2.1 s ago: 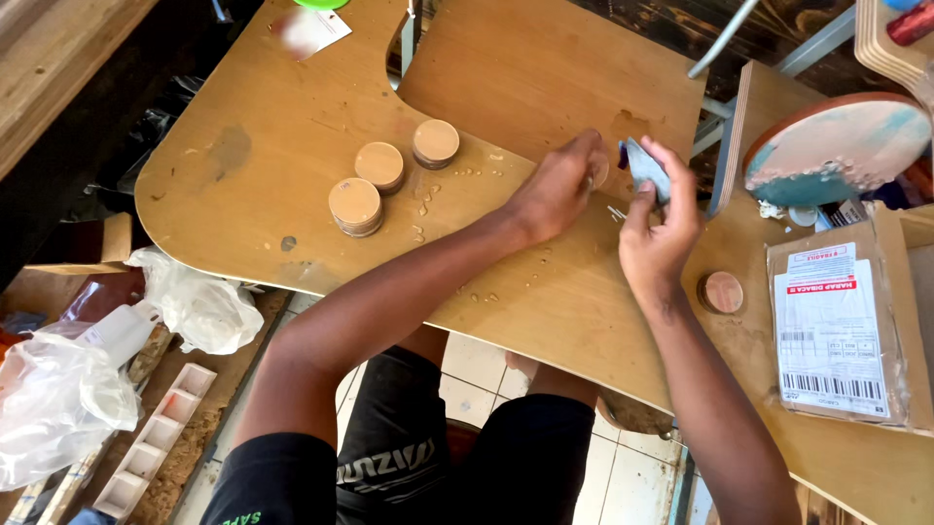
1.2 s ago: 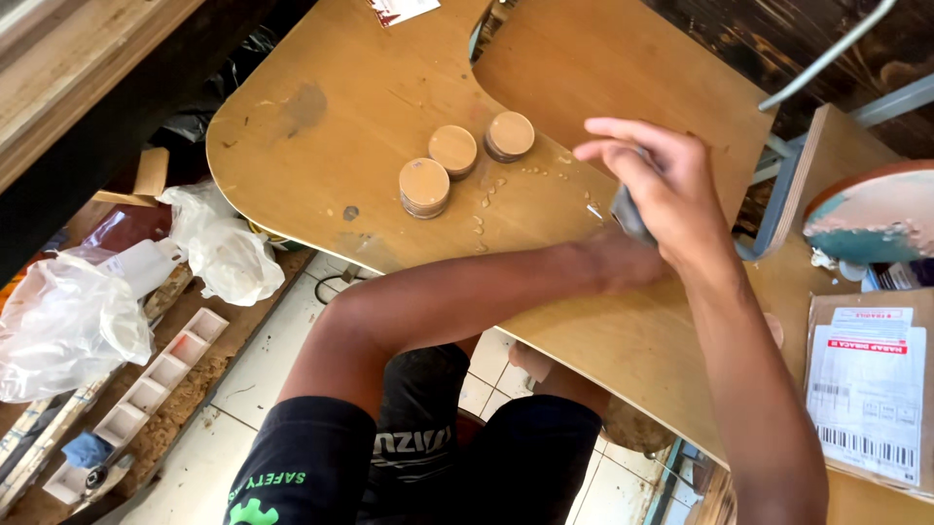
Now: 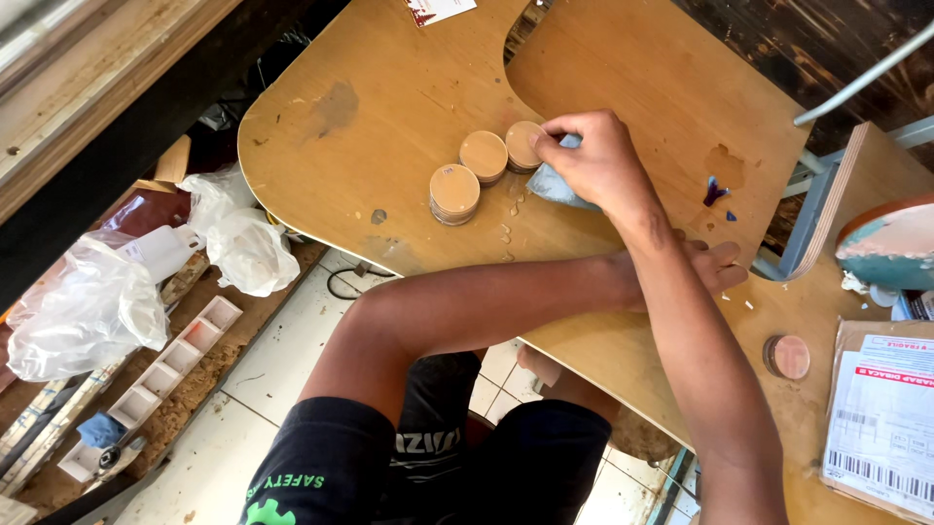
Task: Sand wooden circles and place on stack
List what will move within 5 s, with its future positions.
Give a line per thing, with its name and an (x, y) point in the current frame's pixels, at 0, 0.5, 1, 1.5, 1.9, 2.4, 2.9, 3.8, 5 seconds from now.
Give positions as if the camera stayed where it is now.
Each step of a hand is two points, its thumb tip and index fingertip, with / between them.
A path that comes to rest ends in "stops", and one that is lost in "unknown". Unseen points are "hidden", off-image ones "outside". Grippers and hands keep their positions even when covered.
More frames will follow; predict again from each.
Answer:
grey-blue sandpaper piece: (555, 179) (636, 182) (710, 282) (777, 243) (769, 250) (747, 247) (763, 238) (721, 231) (728, 234)
wooden disc with reddish grain: hidden hidden (690, 225) (700, 221) (697, 230) (705, 214) (700, 228) (685, 236) (707, 228)
left hand: (642, 267)/(651, 263) (678, 272)/(692, 267) (694, 221)/(716, 216) (698, 230)/(728, 212) (702, 227)/(706, 214) (705, 213)/(706, 191) (701, 229)/(695, 221) (694, 241)/(683, 234) (711, 239)/(691, 229)
right hand: (536, 140)/(533, 138) (643, 124)/(641, 118) (717, 265)/(753, 233) (773, 244)/(803, 250) (761, 249)/(772, 233) (753, 251)/(753, 223) (746, 261)/(777, 218) (719, 269)/(736, 216) (710, 278)/(748, 220)

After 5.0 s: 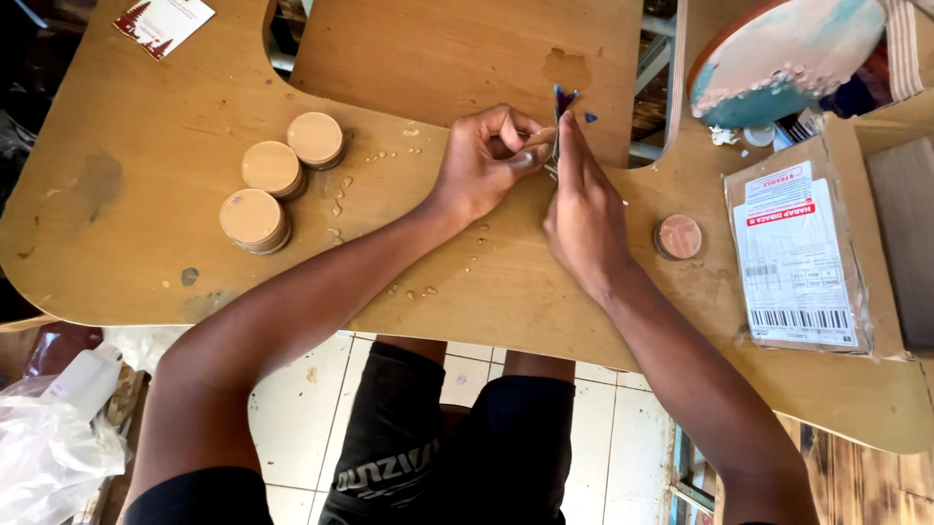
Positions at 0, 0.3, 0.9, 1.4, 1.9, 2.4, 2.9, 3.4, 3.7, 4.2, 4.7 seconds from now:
grey-blue sandpaper piece: (558, 139) (543, 141) (559, 133) (559, 133) (543, 139) (556, 137) (566, 126) (526, 152) (559, 126) (562, 126) (529, 147)
wooden disc with reddish grain: (540, 140) (531, 151) (541, 139) (541, 142) (527, 155) (540, 145) stops
right hand: (567, 189)/(564, 117) (559, 173)/(544, 125) (572, 178)/(564, 117) (581, 166)/(559, 120) (568, 172)/(544, 126) (571, 172)/(560, 119) (576, 174)/(575, 108) (545, 175)/(519, 135) (574, 170)/(565, 113) (576, 174)/(570, 113) (551, 171)/(523, 131)

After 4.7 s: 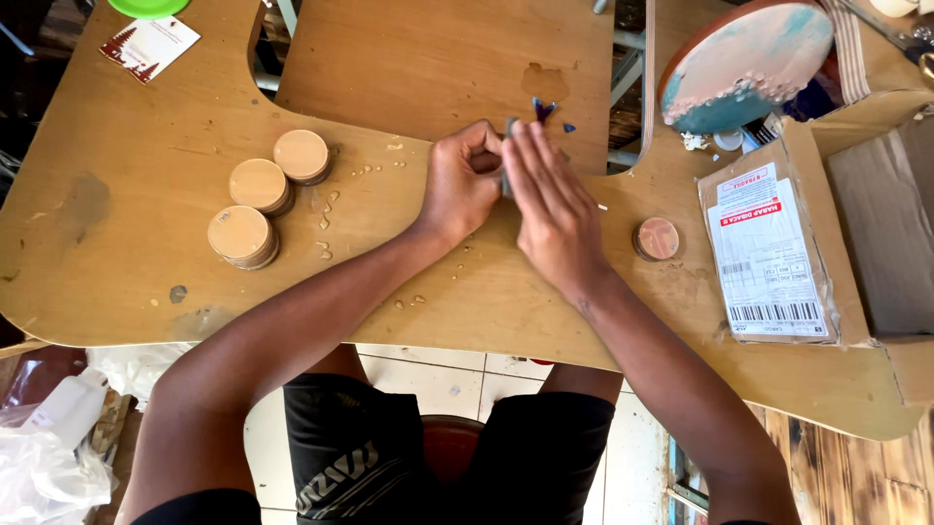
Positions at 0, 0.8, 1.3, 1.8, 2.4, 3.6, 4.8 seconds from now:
grey-blue sandpaper piece: (508, 157) (548, 132) (532, 149) (535, 139) (506, 160) (504, 166) (500, 171)
right hand: (530, 180)/(501, 142) (556, 186)/(554, 125) (545, 193)/(540, 124) (546, 187)/(540, 124) (533, 183)/(498, 144) (533, 187)/(501, 145) (525, 190)/(491, 152)

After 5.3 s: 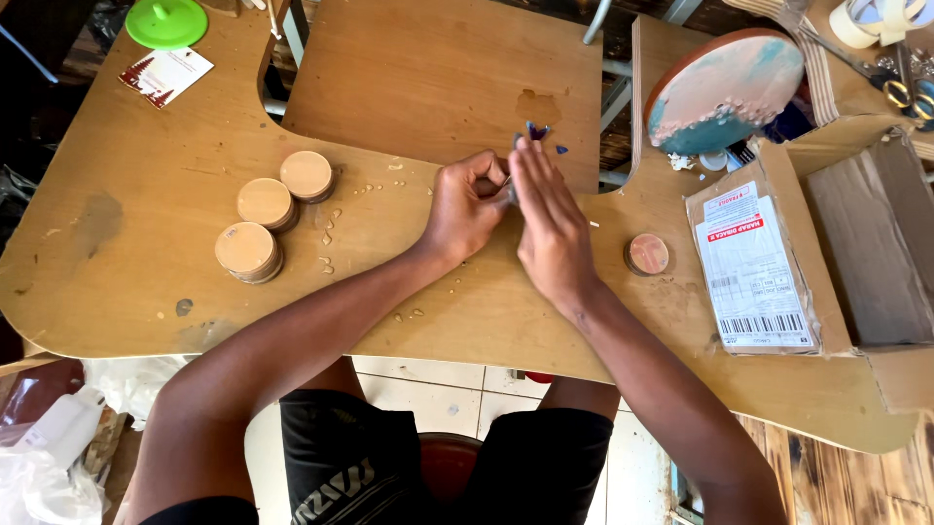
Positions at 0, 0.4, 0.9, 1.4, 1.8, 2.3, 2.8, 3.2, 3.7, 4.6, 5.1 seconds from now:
grey-blue sandpaper piece: (514, 175) (533, 156) (517, 172) (535, 155) (541, 157) (576, 142) (571, 142) (570, 144) stops
wooden disc with reddish grain: (505, 188) (516, 171) (508, 175) (517, 171) (520, 172) (522, 169) (521, 199) (319, 297) (306, 282) (378, 215) (382, 218)
left hand: (511, 186)/(494, 193) (524, 178)/(505, 187) (518, 185)/(497, 187) (526, 173)/(512, 173) (528, 176)/(510, 182) (535, 193)/(518, 144) (526, 234)/(517, 172) (341, 318)/(289, 289) (318, 306)/(289, 293) (386, 238)/(361, 196) (389, 233)/(370, 192)
right hand: (530, 197)/(509, 157) (540, 203)/(540, 142) (541, 191)/(515, 144) (556, 194)/(537, 142) (553, 194)/(545, 138) (583, 188)/(581, 124) (579, 186)/(577, 124) (584, 190)/(574, 125) stops

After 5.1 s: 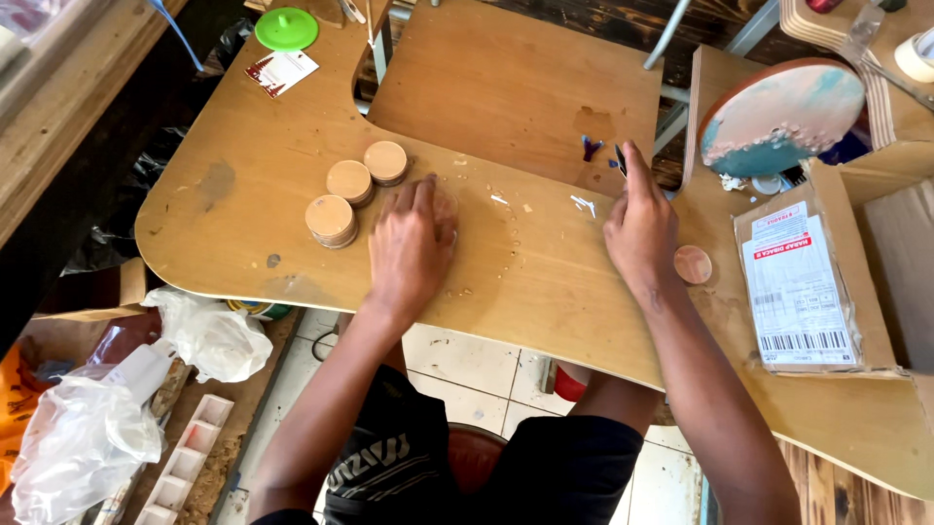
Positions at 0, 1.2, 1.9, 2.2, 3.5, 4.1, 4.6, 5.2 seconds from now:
grey-blue sandpaper piece: (620, 160) (562, 187) hidden hidden (620, 174) (621, 176) (620, 174) (610, 169)
wooden disc with reddish grain: (692, 264) hidden (694, 238) (608, 195) (587, 184) (554, 147) (557, 153) (593, 196)
left hand: (447, 220)/(435, 182) (698, 258)/(760, 217) (685, 264)/(733, 239) (601, 217)/(646, 186) (582, 199)/(575, 189) (546, 152)/(540, 145) (552, 160)/(545, 153) (588, 197)/(593, 188)
right hand: (630, 198)/(627, 144) (579, 210)/(565, 170) (585, 212)/(593, 162) (602, 205)/(604, 162) (622, 181)/(609, 155) (626, 182)/(613, 155) (626, 183)/(614, 157) (619, 184)/(606, 154)

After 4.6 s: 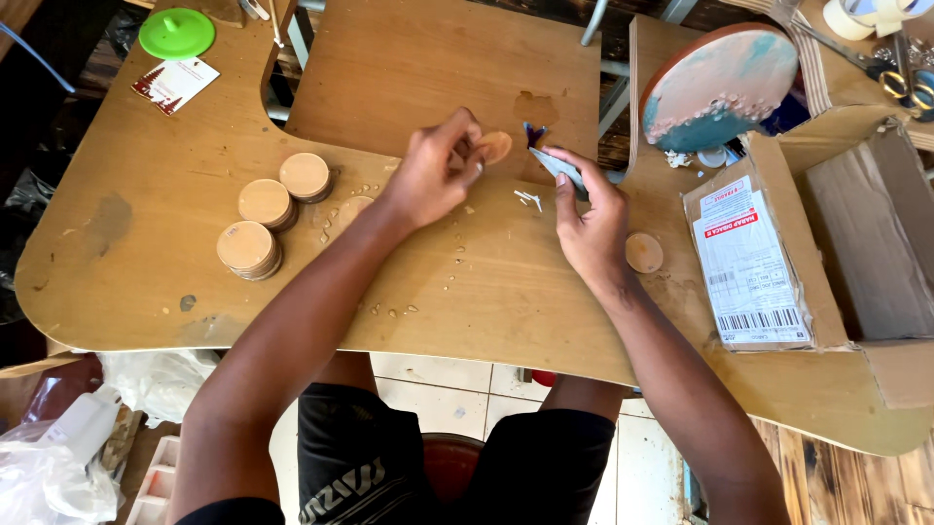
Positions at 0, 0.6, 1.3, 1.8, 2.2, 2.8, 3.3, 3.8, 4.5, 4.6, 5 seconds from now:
grey-blue sandpaper piece: (556, 166) (544, 163) (528, 176) (517, 174) (542, 158) (541, 170) (524, 173) (540, 164) (514, 179) (529, 170) (505, 185)
wooden disc with reddish grain: (492, 147) (534, 190) (517, 185) (522, 183) (527, 182) (524, 180) (514, 182) (522, 169) (516, 175) (515, 175) hidden
left hand: (486, 156)/(477, 149) (529, 192)/(532, 183) (512, 193)/(508, 188) (517, 189)/(511, 187) (523, 190)/(517, 187) (525, 187)/(517, 190) (521, 182)/(512, 179) (526, 175)/(511, 167) (517, 188)/(504, 185) (533, 181)/(514, 180) (515, 185)/(495, 188)
right hand: (564, 175)/(547, 149) (556, 177)/(537, 147) (540, 194)/(522, 149) (533, 197)/(511, 153) (552, 192)/(544, 146) (563, 190)/(538, 146) (546, 198)/(524, 144) (555, 201)/(547, 137) (540, 192)/(513, 147) (550, 193)/(534, 141) (530, 195)/(499, 157)

